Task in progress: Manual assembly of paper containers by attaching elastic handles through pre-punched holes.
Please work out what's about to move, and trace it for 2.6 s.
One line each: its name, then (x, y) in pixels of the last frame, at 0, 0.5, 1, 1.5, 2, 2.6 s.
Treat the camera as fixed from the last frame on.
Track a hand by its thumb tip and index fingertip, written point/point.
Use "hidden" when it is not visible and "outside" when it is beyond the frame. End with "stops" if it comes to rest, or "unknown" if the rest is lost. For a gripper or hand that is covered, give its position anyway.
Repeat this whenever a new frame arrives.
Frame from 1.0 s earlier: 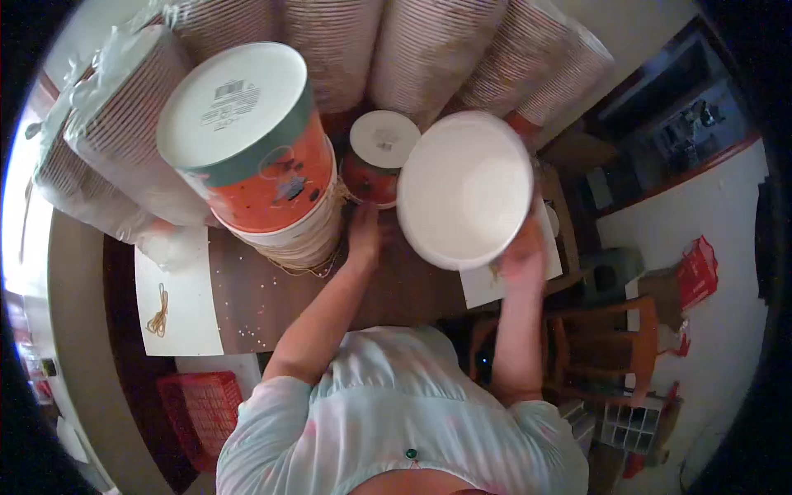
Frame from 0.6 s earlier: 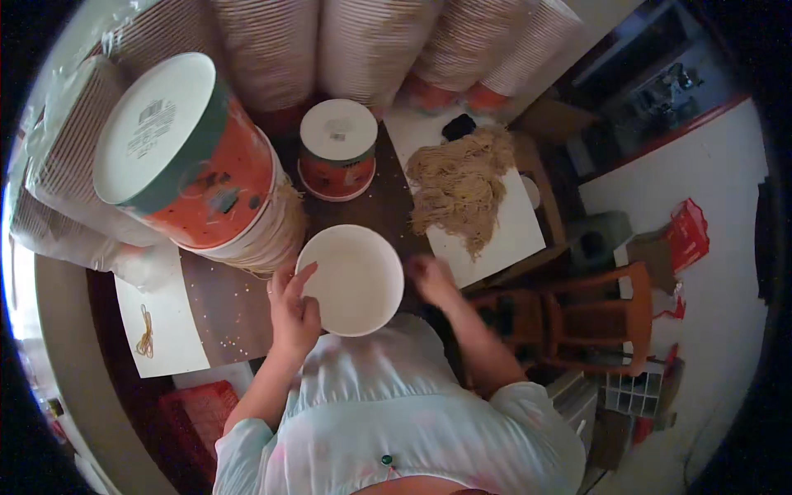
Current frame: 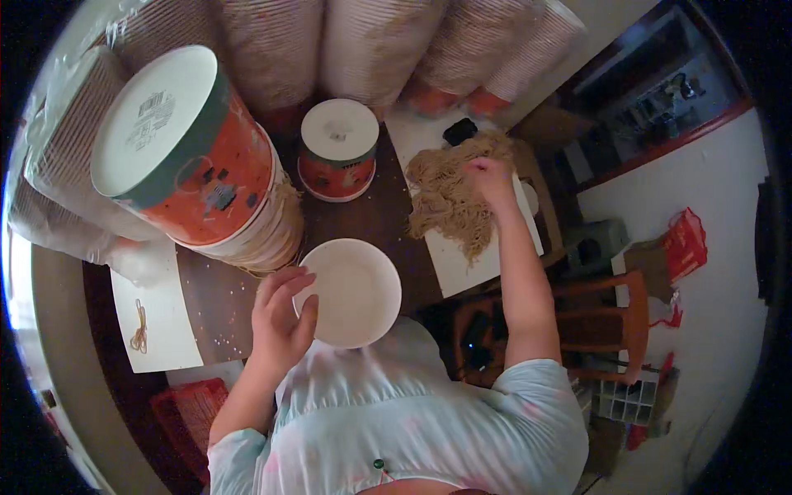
tan elastic handle cord: hidden (409, 212) (386, 212) (384, 291) (364, 292) (392, 266)
left hand: (313, 299)/(311, 277) (404, 238)/(398, 233) (357, 246)/(357, 245) (301, 357)/(299, 355) (351, 296)/(354, 297) (333, 288)/(331, 273)
right hand: (469, 172)/(469, 173) (418, 223)/(414, 221) (485, 211)/(494, 190) (453, 193)/(455, 181) (373, 298)/(370, 284) (373, 297)/(374, 293)

